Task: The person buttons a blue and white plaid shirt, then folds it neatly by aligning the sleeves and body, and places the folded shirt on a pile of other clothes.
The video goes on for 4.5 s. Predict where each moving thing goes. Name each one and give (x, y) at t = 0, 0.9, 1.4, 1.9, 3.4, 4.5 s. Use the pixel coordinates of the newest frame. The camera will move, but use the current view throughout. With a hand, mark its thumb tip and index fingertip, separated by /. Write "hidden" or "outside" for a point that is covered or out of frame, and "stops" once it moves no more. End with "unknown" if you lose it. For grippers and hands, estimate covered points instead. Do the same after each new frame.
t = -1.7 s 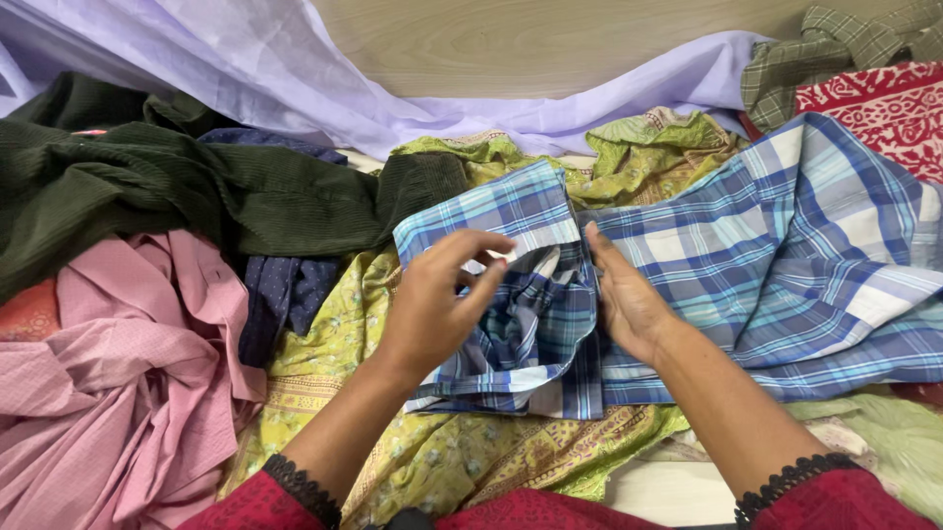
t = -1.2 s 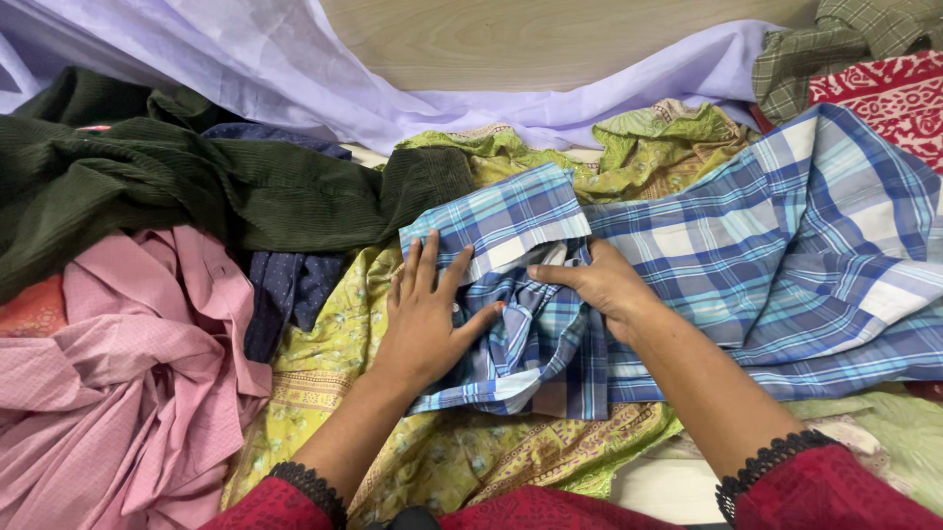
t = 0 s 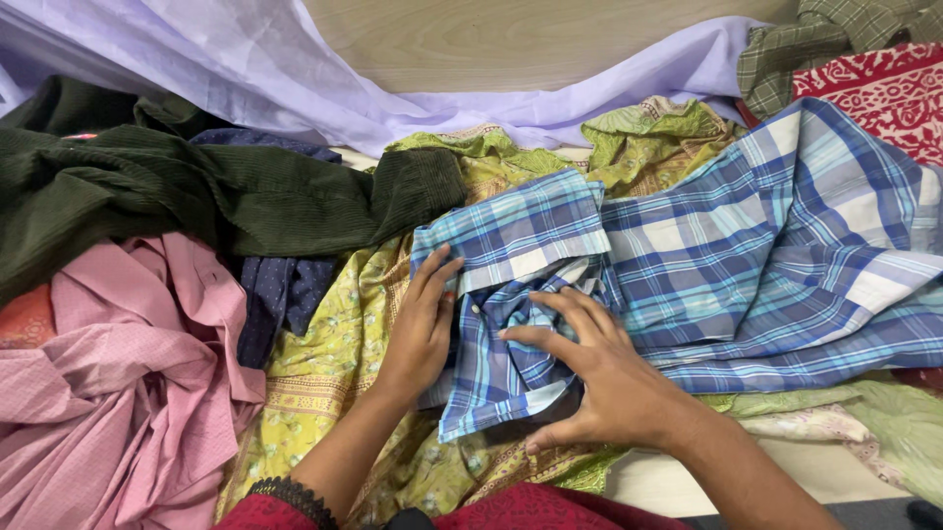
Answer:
blue and white plaid shirt: (648, 280) (651, 277) (650, 275) (649, 278) (781, 264) (734, 278)
left hand: (450, 295)/(461, 261) (459, 316)/(458, 270) (465, 315)/(459, 271) (463, 316)/(432, 265) (657, 225)/(611, 184) (654, 297)/(591, 241)
right hand: (527, 444)/(507, 342) (462, 404)/(474, 362) (608, 299)/(629, 301) (592, 321)/(631, 299) (702, 215)/(639, 239) (716, 269)/(712, 241)

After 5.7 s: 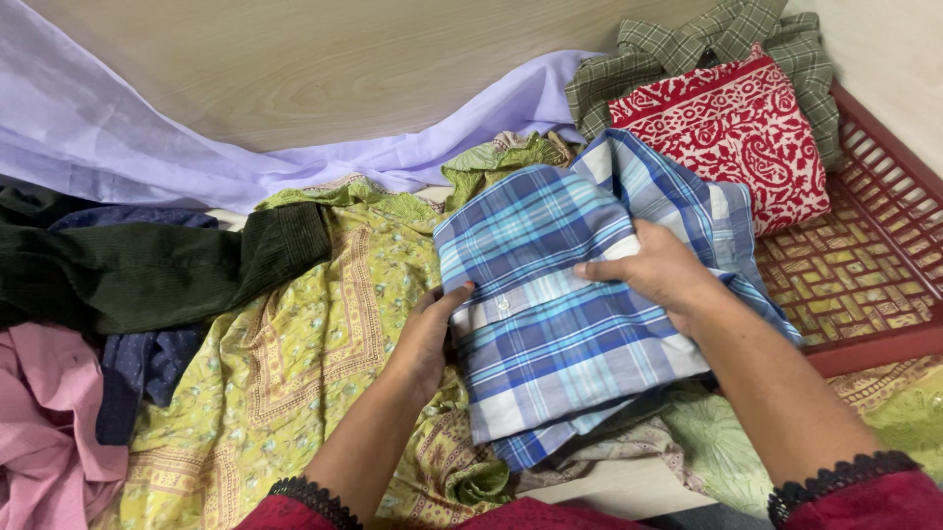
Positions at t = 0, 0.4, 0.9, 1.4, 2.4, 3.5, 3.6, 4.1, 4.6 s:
blue and white plaid shirt: (589, 294) (607, 279) (581, 296) (522, 300) (529, 293) (551, 301) (550, 299) (603, 323) (661, 267)
left hand: (472, 283)/(455, 287) (524, 272)/(470, 259) (420, 264)/(452, 280) (223, 342)/(300, 333) (312, 334)/(289, 324) (349, 353)/(332, 354) (342, 346)/(340, 345) (530, 247)/(495, 190) (692, 294)/(718, 219)
right hand: (580, 275)/(590, 242) (654, 245)/(651, 216) (543, 265)/(530, 232) (418, 338)/(460, 289) (442, 322)/(443, 300) (468, 347)/(483, 285) (469, 345)/(487, 291) (539, 248)/(536, 222) (720, 258)/(705, 215)

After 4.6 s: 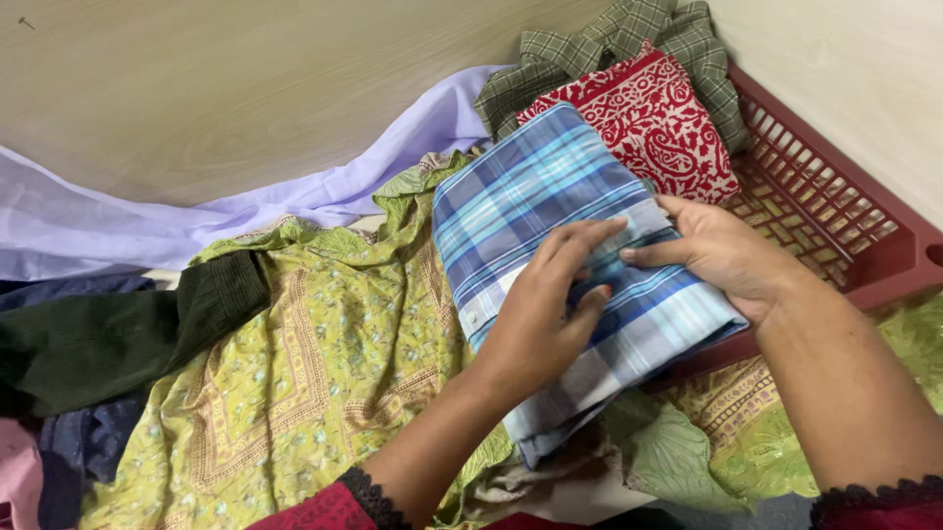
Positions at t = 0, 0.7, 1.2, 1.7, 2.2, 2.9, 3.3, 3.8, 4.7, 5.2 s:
blue and white plaid shirt: (575, 272) (587, 291) (594, 286) (460, 306) (395, 368) (402, 360) (367, 371) stops
left hand: (601, 297)/(611, 223) (517, 302)/(450, 269) (493, 278)/(467, 289) (374, 278)/(439, 277) (237, 369)/(303, 367) (341, 355)/(341, 350) (264, 372)/(270, 357) (287, 442)/(288, 414) (266, 345)/(270, 333) (268, 369)/(245, 361)
right hand: (629, 256)/(615, 215) (651, 283)/(653, 259) (642, 274)/(630, 265) (455, 297)/(432, 279) (383, 314)/(395, 272) (419, 289)/(451, 244) (382, 314)/(409, 258) (376, 376)/(389, 307) (375, 375)/(384, 308) (370, 378)/(371, 312)

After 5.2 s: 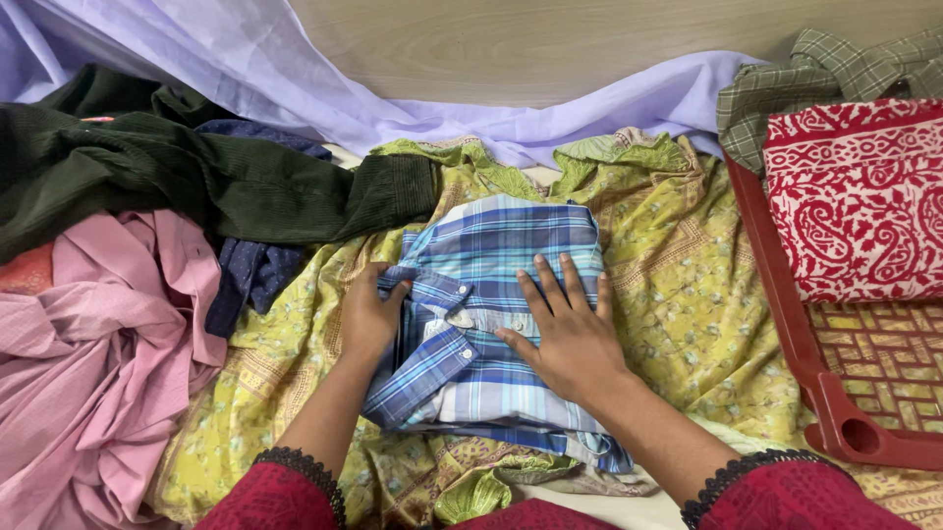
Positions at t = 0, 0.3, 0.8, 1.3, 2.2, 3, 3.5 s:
blue and white plaid shirt: (494, 321) (495, 319) (497, 317) (504, 321) (545, 265) (596, 301) (588, 305)
left hand: (406, 281)/(389, 266) (407, 283)/(385, 260) (481, 335)/(467, 283) (465, 342)/(441, 288) (379, 285)/(399, 279) (522, 287)/(511, 289) (528, 281)/(522, 276)
right hand: (503, 332)/(524, 271) (505, 330)/(530, 271) (493, 348)/(516, 283) (570, 294)/(607, 261) (607, 253)/(587, 234) (646, 361)/(646, 376) (907, 281)/(907, 306)

